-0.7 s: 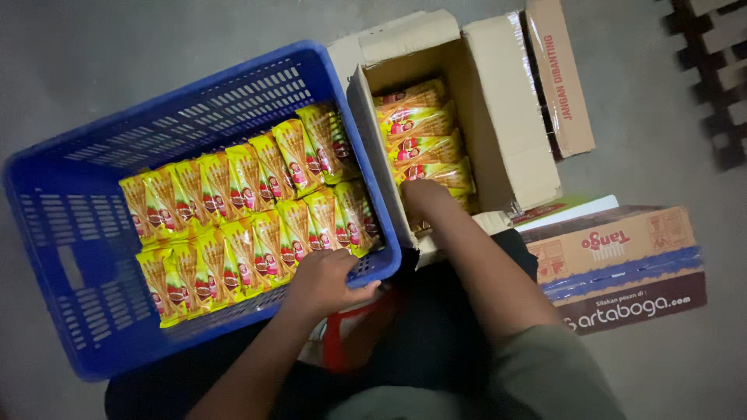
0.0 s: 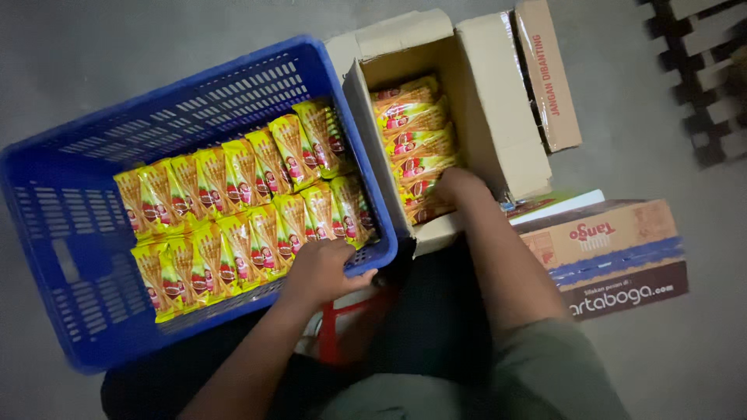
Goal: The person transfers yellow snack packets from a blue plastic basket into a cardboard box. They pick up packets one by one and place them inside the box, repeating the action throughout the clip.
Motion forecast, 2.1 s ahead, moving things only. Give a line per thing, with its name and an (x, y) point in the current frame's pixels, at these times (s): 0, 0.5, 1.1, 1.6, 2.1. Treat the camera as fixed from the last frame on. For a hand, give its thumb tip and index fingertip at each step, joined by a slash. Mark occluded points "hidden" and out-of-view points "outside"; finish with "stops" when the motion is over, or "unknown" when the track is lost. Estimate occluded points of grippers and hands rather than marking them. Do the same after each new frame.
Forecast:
left hand: (373, 283)/(347, 271) (375, 282)/(351, 269) (314, 214)/(314, 218) (307, 174)/(294, 187) (279, 166)/(273, 168)
right hand: (433, 196)/(444, 195) (381, 163)/(391, 161) (366, 171)/(391, 172) (370, 168)/(386, 180) (367, 165)/(389, 165)

